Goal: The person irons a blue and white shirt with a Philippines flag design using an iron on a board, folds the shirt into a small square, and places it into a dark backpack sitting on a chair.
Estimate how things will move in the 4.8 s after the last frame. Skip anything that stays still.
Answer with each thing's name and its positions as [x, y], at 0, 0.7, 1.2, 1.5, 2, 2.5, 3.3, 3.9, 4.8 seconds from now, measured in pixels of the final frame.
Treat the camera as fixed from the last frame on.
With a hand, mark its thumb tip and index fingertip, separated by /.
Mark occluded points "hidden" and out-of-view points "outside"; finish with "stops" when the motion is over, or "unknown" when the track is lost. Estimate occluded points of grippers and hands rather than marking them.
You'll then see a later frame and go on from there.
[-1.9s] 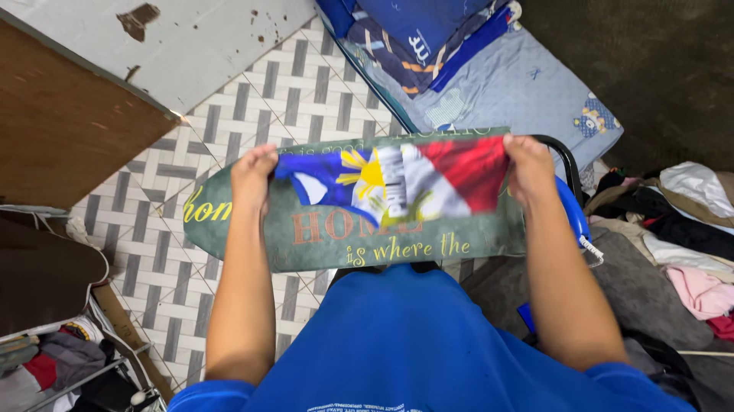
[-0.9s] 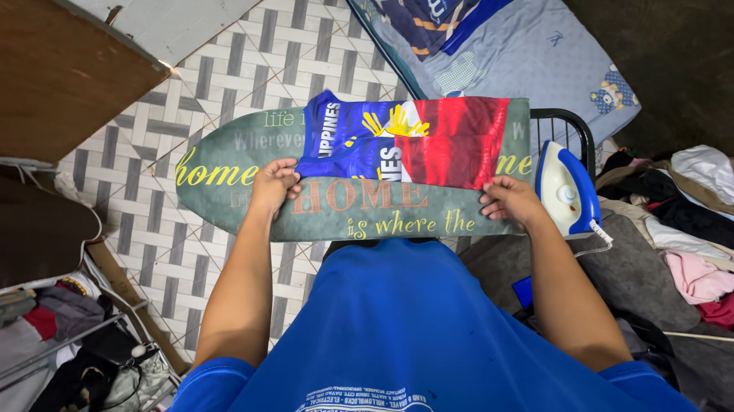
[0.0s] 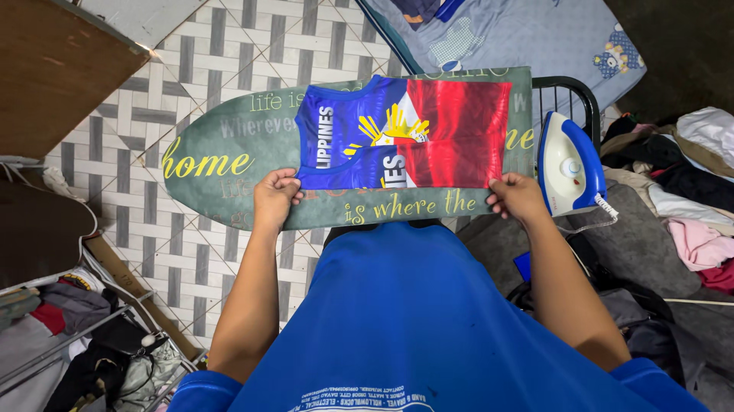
Philippines flag shirt: [404, 134] [404, 135] [405, 138] [405, 138] [405, 138] [404, 140] [411, 157] [407, 173] [407, 174]
left hand: [297, 181]/[295, 171] [298, 180]/[296, 171] [310, 188]/[306, 173] [368, 210]/[361, 177] [298, 186]/[278, 182] [304, 189]/[298, 196] [317, 136]/[305, 123] [302, 162]/[304, 156] [308, 151]/[298, 140]
right hand: [491, 181]/[493, 188] [494, 192]/[497, 195] [500, 178]/[510, 176] [407, 201]/[421, 165] [497, 185]/[521, 171] [491, 188]/[499, 198] [488, 115]/[484, 80] [506, 151]/[509, 143] [507, 162]/[516, 158]

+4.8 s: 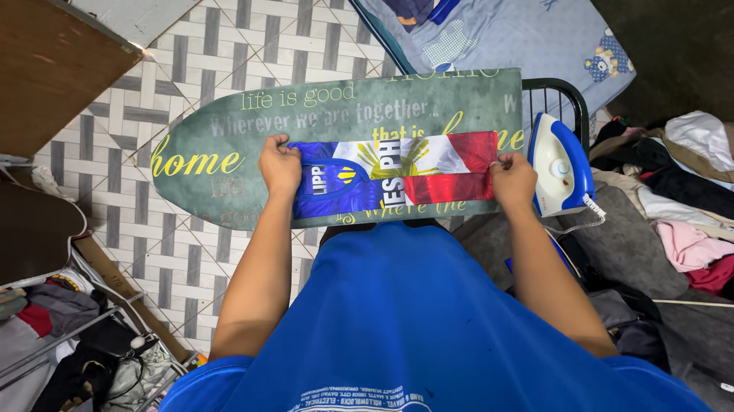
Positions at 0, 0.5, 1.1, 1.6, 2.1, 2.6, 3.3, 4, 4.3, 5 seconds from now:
Philippines flag shirt: [393, 174] [394, 174] [391, 177] [396, 177] [394, 177] [395, 177] [361, 182] [359, 180] [355, 181] [364, 177]
left hand: [295, 149]/[285, 138] [293, 142]/[279, 145] [381, 194]/[366, 162] [407, 205]/[406, 167] [397, 208]/[401, 174] [341, 194]/[336, 162] [303, 203]/[301, 177] [291, 224]/[298, 203] [340, 232]/[349, 215] [372, 206]/[377, 190]
right hand: [493, 163]/[502, 160] [492, 165]/[501, 157] [452, 173]/[466, 145] [484, 162]/[506, 153] [478, 170]/[493, 172] [487, 166]/[490, 170] [409, 170]/[416, 152] [367, 180]/[382, 156] [391, 180]/[382, 167] [424, 165]/[444, 154]

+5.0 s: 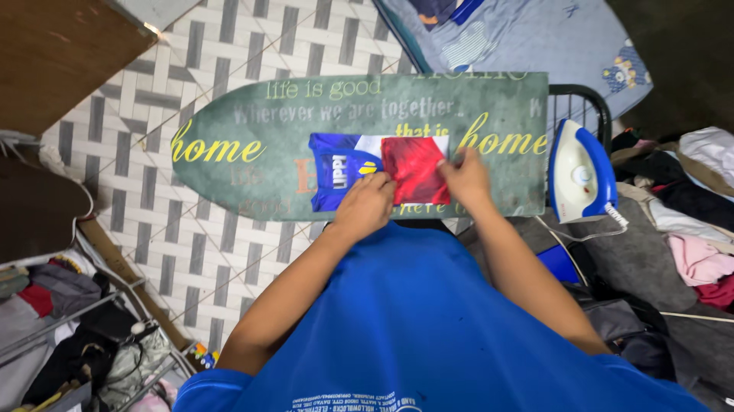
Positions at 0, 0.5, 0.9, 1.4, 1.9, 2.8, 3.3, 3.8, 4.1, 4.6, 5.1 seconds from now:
Philippines flag shirt: [381, 172] [410, 170] [398, 170] [391, 162] [388, 168] [381, 166] [386, 164] [396, 126] [373, 158] stops
left hand: [389, 201]/[394, 185] [380, 188]/[382, 173] [337, 186]/[340, 177] [397, 142]/[417, 156] [362, 170]/[366, 170] [374, 201]/[354, 143] [370, 175]/[379, 175] [353, 105]/[387, 113] [314, 170]/[320, 168] [346, 133]/[340, 126] [338, 155]/[326, 151]
right hand: [441, 163]/[460, 153] [463, 163]/[478, 169] [430, 160]/[444, 160] [406, 168]/[415, 162] [406, 192]/[409, 187] [382, 174]/[392, 139] [405, 161]/[421, 158] [395, 169]/[387, 156] [396, 214]/[395, 202] [412, 140]/[414, 125] [410, 145]/[427, 137]

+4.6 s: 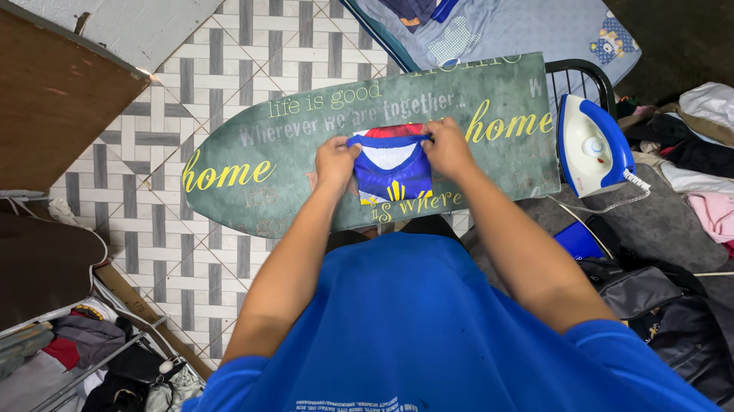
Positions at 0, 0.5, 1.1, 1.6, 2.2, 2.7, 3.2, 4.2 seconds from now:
Philippines flag shirt: [391, 164] [388, 164] [395, 177] [422, 176] [594, 254] [580, 292] [535, 297] [613, 275]
left hand: [358, 146]/[351, 141] [354, 169]/[341, 167] [379, 185]/[373, 183] [399, 164]/[407, 157] [565, 228]/[583, 212] [564, 258]/[589, 251] [561, 241]/[545, 288] [643, 193]/[629, 243]
right hand: [424, 143]/[424, 129] [424, 149]/[438, 138] [413, 188]/[416, 180] [444, 180]/[434, 163] [605, 276]/[595, 234] [563, 309]/[569, 286] [536, 309]/[540, 284] [577, 300]/[586, 294]

